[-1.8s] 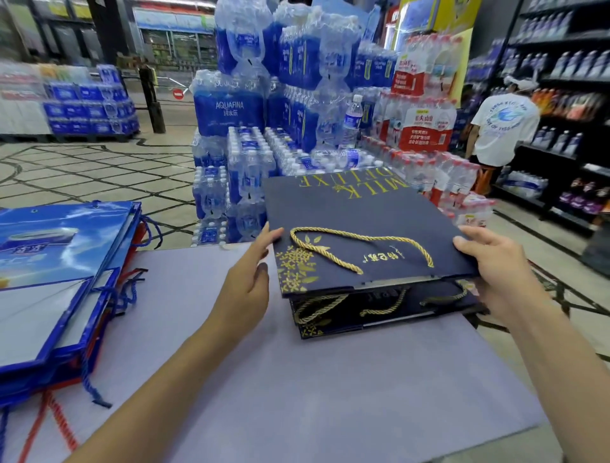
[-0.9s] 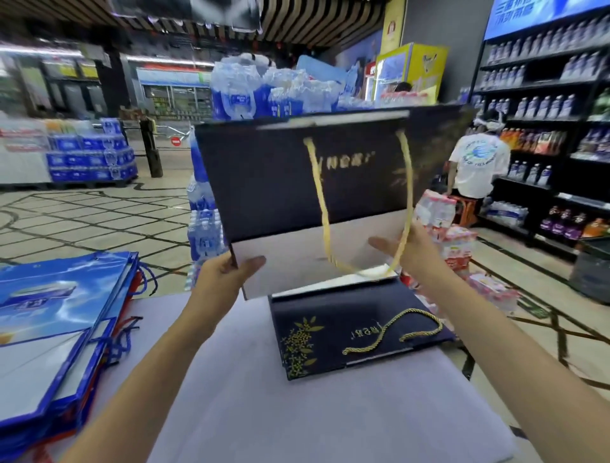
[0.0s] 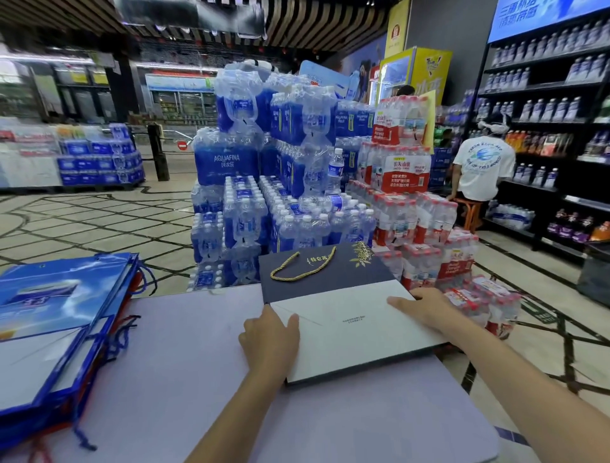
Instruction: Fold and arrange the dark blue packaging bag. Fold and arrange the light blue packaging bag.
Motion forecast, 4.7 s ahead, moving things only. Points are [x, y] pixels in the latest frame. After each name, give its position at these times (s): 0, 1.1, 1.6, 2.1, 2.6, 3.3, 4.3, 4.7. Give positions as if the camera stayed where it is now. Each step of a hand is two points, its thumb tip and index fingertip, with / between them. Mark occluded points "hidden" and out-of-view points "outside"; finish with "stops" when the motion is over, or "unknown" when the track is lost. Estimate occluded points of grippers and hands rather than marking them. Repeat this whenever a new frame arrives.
dark blue paper bag with gold rope handles: [345, 304] [339, 293] [347, 291] stops
light blue paper bag with blue rope handles: [46, 317] [46, 317] [46, 317] [23, 327] [38, 316] [221, 233] [246, 254] [268, 272]
left hand: [291, 310]/[272, 314] [291, 300]/[274, 305] [194, 273]/[197, 272] outside outside [87, 258]/[99, 259] [214, 279]/[219, 270] [202, 274]/[209, 272]
right hand: [389, 297]/[404, 309] [383, 292]/[396, 305] [258, 275]/[273, 276] outside/[59, 331] [31, 322]/[78, 308] [233, 242]/[235, 230] [275, 254]/[264, 258] [304, 277]/[306, 273]

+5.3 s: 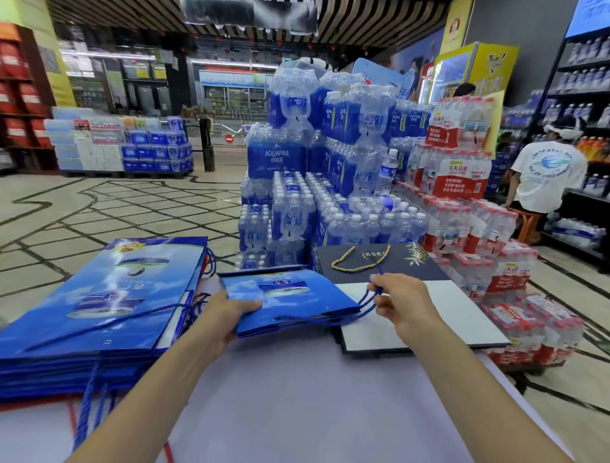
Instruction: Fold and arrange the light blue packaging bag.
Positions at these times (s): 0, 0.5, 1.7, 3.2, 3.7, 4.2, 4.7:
light blue paper bag with blue rope handles: [284, 296] [272, 305] [270, 305] stops
left hand: [262, 304]/[255, 295] [236, 320]/[240, 313] [257, 323]/[248, 321] [293, 320]/[293, 320] [284, 317]/[285, 322] [284, 330]/[286, 336] [283, 328]/[285, 335]
right hand: [372, 281]/[372, 281] [373, 273]/[372, 278] [303, 312]/[305, 312] [300, 314]/[298, 317] [297, 350]/[298, 331] [299, 347]/[303, 335] [299, 346]/[303, 335]

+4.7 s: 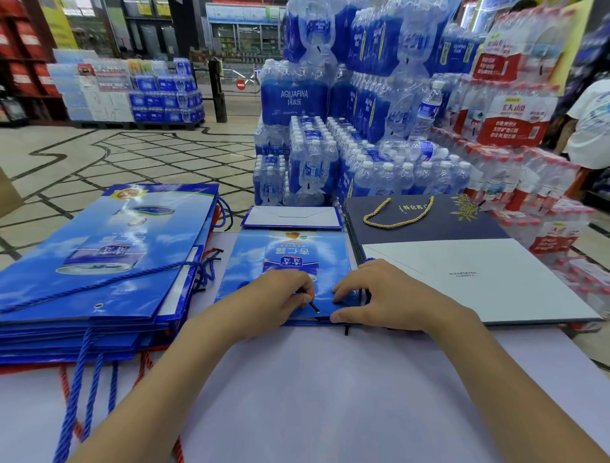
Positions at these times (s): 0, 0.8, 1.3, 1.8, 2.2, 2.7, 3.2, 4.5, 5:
left hand: [309, 292]/[311, 300] [305, 281]/[319, 270] [302, 278]/[316, 273] [306, 283]/[318, 279] [304, 294]/[320, 290] [304, 278]/[318, 274] [300, 278]/[313, 276] [273, 236]/[280, 219] [327, 321]/[334, 287]
right hand: [329, 315]/[332, 300] [334, 275]/[344, 269] [325, 281]/[338, 291] [329, 291]/[338, 296] [334, 295]/[342, 301] [324, 275]/[334, 286] [323, 284]/[330, 286] [316, 286]/[342, 296] [350, 263]/[343, 268]

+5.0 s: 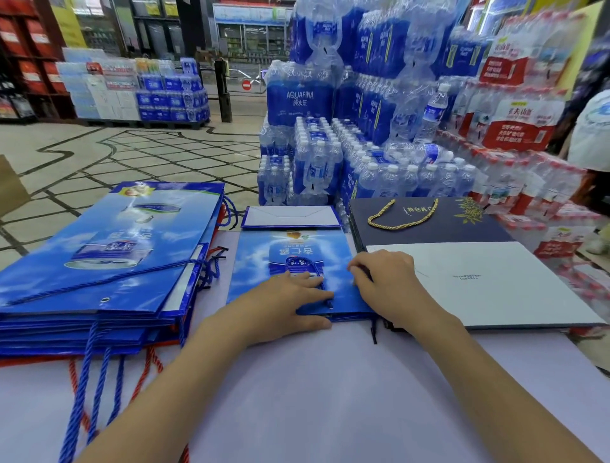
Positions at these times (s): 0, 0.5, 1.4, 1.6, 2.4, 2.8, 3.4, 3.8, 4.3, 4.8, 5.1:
light blue paper bag with blue rope handles: [294, 263] [283, 255] [274, 199] [284, 199] [290, 253] stops
left hand: [331, 320]/[338, 287] [312, 289]/[320, 271] [236, 205]/[239, 195] [252, 215]/[234, 195] [302, 297]/[330, 278] [350, 345]/[336, 337] [313, 296]/[324, 286] [319, 290]/[314, 290] [311, 280]/[319, 283] [314, 284]/[323, 289] [319, 284]/[328, 276]
right hand: [354, 264]/[347, 268] [362, 262]/[349, 266] [282, 279]/[316, 242] [327, 256]/[347, 219] [344, 282]/[335, 267] [345, 282]/[342, 286] [335, 296]/[338, 285] [335, 296]/[341, 288] [337, 299]/[340, 292] [337, 301]/[335, 298] [339, 294]/[338, 295]

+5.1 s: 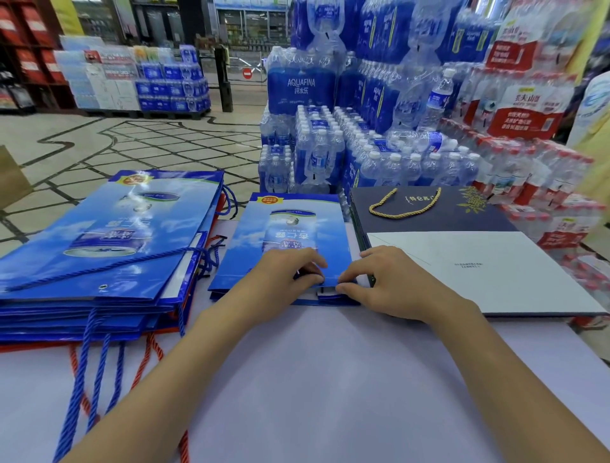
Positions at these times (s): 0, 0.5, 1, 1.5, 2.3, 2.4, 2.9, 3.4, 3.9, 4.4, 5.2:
light blue paper bag with blue rope handles: [289, 242] [288, 241] [280, 239] [288, 241] [303, 246] [302, 248] [300, 248] [298, 233] [292, 183] [360, 160] [455, 243]
left hand: [318, 272]/[328, 264] [308, 268]/[324, 262] [305, 261]/[318, 260] [312, 267]/[322, 267] [294, 227]/[298, 220] [286, 226]/[293, 207] [287, 252]/[255, 247] [256, 231]/[239, 212] [246, 194]/[233, 162] [312, 176]/[302, 158] [424, 260]/[387, 252]
right hand: [338, 282]/[338, 284] [338, 269]/[344, 269] [331, 261]/[340, 276] [326, 274]/[347, 282] [317, 284]/[334, 287] [320, 277]/[331, 279] [328, 270]/[354, 270] [330, 259]/[354, 270] [346, 224]/[369, 201] [421, 183]/[415, 179] [519, 268]/[534, 261]

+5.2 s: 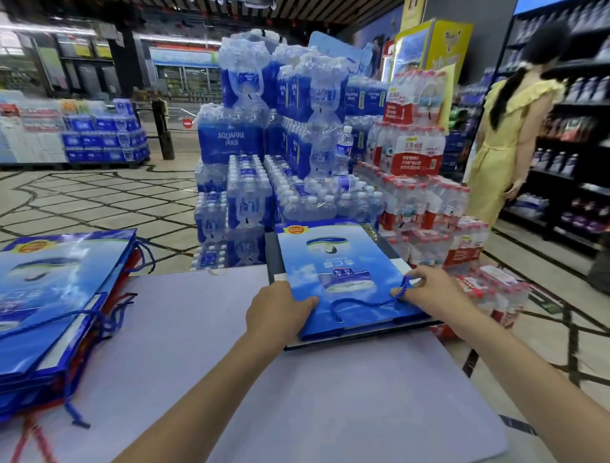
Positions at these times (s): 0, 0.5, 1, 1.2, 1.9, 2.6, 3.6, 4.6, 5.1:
light blue paper bag with blue rope handles: [24, 298] [24, 298] [24, 298] [24, 298] [58, 282] [241, 269] [231, 301] [226, 304] [226, 305]
left hand: [314, 293]/[288, 290] [315, 294]/[291, 303] [207, 264]/[211, 271] [56, 263]/[63, 278] outside [161, 295]/[137, 304] [202, 312]/[193, 316] [201, 324]/[194, 326] [193, 329]/[195, 318]
right hand: [390, 289]/[402, 282] [401, 291]/[408, 290] [293, 265]/[298, 274] [161, 275]/[177, 291] [34, 304]/[74, 296] [250, 278]/[273, 285] [243, 294]/[263, 309] [242, 318]/[243, 319] [243, 314]/[246, 317]

